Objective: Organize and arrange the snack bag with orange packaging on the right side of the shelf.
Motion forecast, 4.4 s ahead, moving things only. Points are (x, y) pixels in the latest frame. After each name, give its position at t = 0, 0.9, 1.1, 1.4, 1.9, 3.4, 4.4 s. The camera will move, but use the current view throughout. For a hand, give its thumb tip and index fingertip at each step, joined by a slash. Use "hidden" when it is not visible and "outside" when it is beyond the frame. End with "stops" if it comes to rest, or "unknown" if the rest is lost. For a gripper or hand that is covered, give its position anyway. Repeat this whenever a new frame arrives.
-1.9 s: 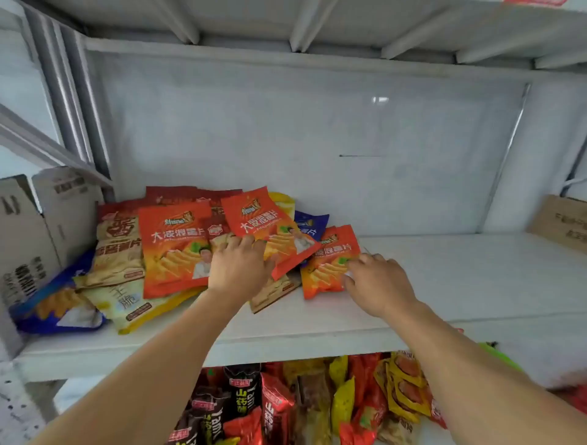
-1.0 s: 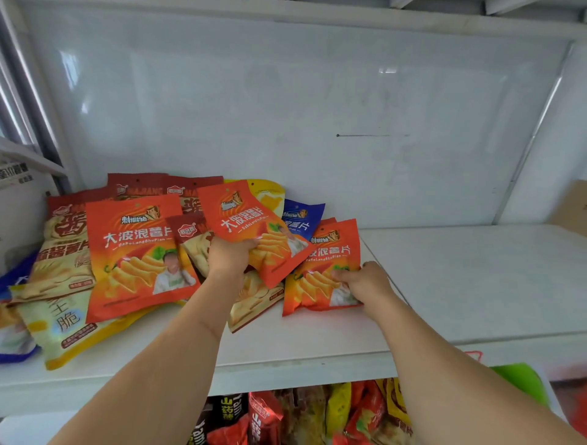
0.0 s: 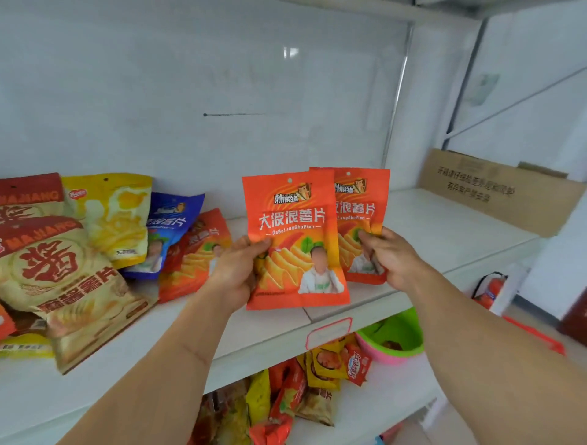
orange chip bag: (293, 239) (408, 196) (415, 197) (424, 199) (424, 194) hidden hidden
orange chip bag: (356, 225) (429, 187) (425, 187) (414, 180) (397, 164) stops
orange chip bag: (5, 324) (5, 324) (5, 324) (5, 324) (5, 324) (5, 324) outside
left hand: (274, 241)/(275, 237) (391, 196)/(390, 196) (399, 196)/(395, 199) (407, 199)/(406, 201) (406, 190)/(404, 195) (290, 258)/(272, 257) outside
right hand: (355, 233)/(357, 237) (440, 188)/(442, 191) (435, 187)/(435, 188) (439, 167)/(429, 187) (416, 176)/(409, 182) (321, 238)/(313, 241) (28, 233)/(55, 215)

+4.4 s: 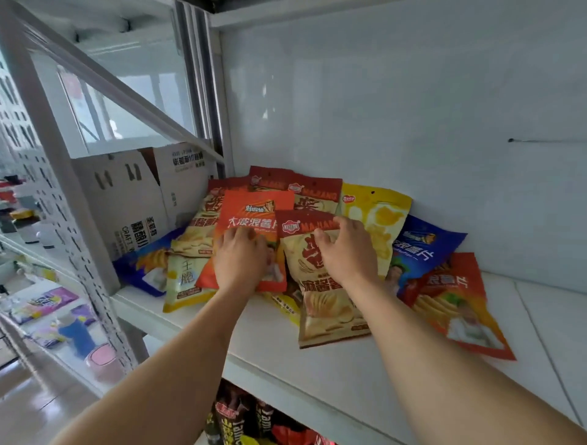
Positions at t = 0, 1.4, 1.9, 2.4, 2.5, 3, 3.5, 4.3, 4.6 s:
orange chip bag: (251, 237) (285, 270) outside outside outside outside outside hidden hidden
brown Majiang chip bag: (321, 277) (417, 274) outside outside outside outside outside outside outside
left hand: (257, 236)/(252, 232) (301, 252)/(295, 246) outside outside outside outside outside outside outside
right hand: (318, 225)/(335, 216) (425, 269)/(430, 269) outside outside outside outside outside unknown

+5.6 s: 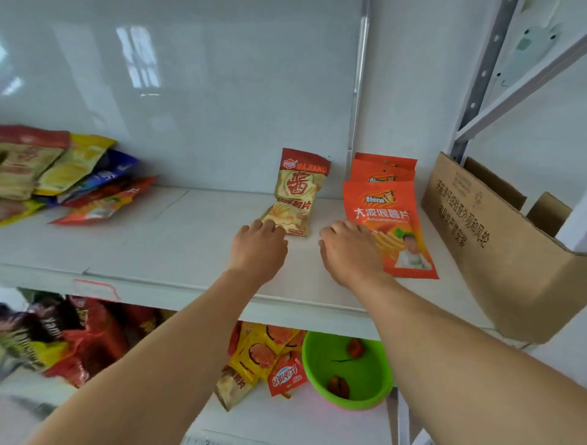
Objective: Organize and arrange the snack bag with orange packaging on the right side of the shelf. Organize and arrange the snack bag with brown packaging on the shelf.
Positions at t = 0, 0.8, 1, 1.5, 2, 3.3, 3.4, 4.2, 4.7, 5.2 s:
brown Majiang chip bag: outside outside outside outside outside outside outside (167, 204) (210, 199) (260, 201)
brown Majiang chip bag: (20, 165) (20, 165) (20, 165) (20, 165) (11, 169) (93, 178) (113, 186) (282, 203) (298, 201) (319, 186)
left hand: (284, 236)/(277, 233) (22, 227)/(27, 227) outside/(1, 215) outside outside (9, 197)/(25, 195) (30, 205)/(45, 202) (194, 204)/(201, 205) (227, 204)/(226, 206) (270, 202)/(268, 204)
right hand: (323, 238)/(325, 237) (77, 211)/(80, 208) (41, 192)/(46, 188) (5, 161)/(35, 159) outside/(35, 164) (68, 177)/(79, 176) (87, 186)/(100, 184) (264, 198)/(276, 195) (291, 193)/(299, 201) (312, 182)/(320, 194)

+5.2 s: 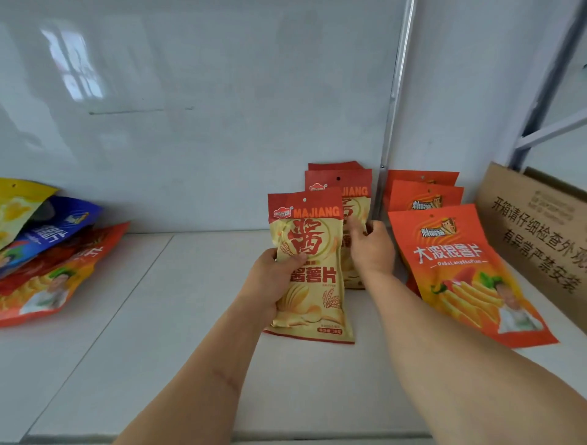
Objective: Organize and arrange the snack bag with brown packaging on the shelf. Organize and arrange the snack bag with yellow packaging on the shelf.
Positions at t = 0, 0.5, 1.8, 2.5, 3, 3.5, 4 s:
brown Majiang chip bag: (309, 266) (337, 258) (346, 258) stops
brown Majiang chip bag: (350, 216) (345, 186) stops
yellow snack bag: (16, 209) (16, 209) (16, 209) (16, 209) (4, 227) (2, 226) outside
left hand: (307, 255)/(301, 255) (333, 242)/(321, 243) (156, 304)/(155, 300) outside outside outside outside
right hand: (351, 216)/(358, 229) (363, 219)/(360, 235) (224, 274)/(228, 268) outside outside/(22, 221) outside outside

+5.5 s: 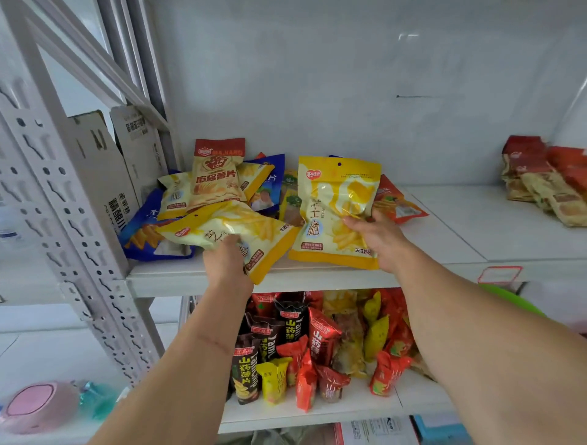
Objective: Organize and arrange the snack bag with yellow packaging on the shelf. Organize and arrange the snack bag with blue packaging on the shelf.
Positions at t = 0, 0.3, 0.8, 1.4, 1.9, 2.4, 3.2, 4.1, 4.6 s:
yellow snack bag: (337, 212) (380, 208) (492, 203) (510, 183) (475, 182) (478, 177) (471, 155) stops
yellow snack bag: (234, 235) (266, 213) (398, 187) (461, 180) (454, 192) (475, 191) (481, 190) (486, 192) (486, 192)
left hand: (242, 231)/(232, 239) (274, 202)/(263, 220) (408, 187)/(399, 193) (462, 169)/(452, 179) (452, 182)/(447, 188) (473, 187)/(464, 190) (477, 185)/(464, 191) (439, 192)/(427, 192) (360, 208)/(349, 205)
right hand: (343, 216)/(349, 210) (389, 212)/(394, 209) (508, 204)/(507, 206) (513, 180)/(511, 183) (483, 182)/(483, 180) (499, 169)/(485, 180) (489, 174)/(485, 183) (467, 182)/(462, 177) (383, 197)/(374, 194)

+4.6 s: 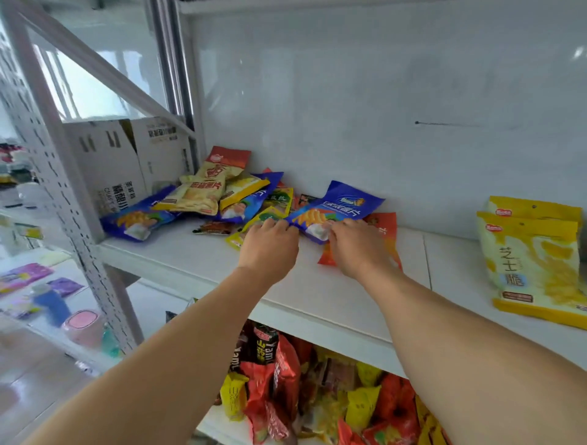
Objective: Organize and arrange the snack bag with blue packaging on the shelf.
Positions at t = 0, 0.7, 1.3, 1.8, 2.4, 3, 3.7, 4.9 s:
brown Majiang chip bag: (208, 182) (208, 182) (218, 189) (219, 186) (250, 187) (368, 229) (451, 263) (508, 282)
yellow snack bag: (242, 189) (242, 189) (242, 189) (244, 197) (279, 182) (425, 255) (541, 293) (568, 286)
left hand: (290, 236)/(288, 232) (204, 184)/(195, 179) (209, 184)/(191, 184) (209, 181)/(197, 179) (244, 187)/(246, 188) (361, 232)/(358, 230) (451, 262)/(443, 259) (515, 280)/(503, 279)
right hand: (334, 232)/(332, 228) (250, 182)/(254, 181) (243, 174)/(261, 190) (239, 180)/(261, 187) (274, 183)/(281, 186) (421, 257)/(424, 258) (548, 279)/(557, 291) outside

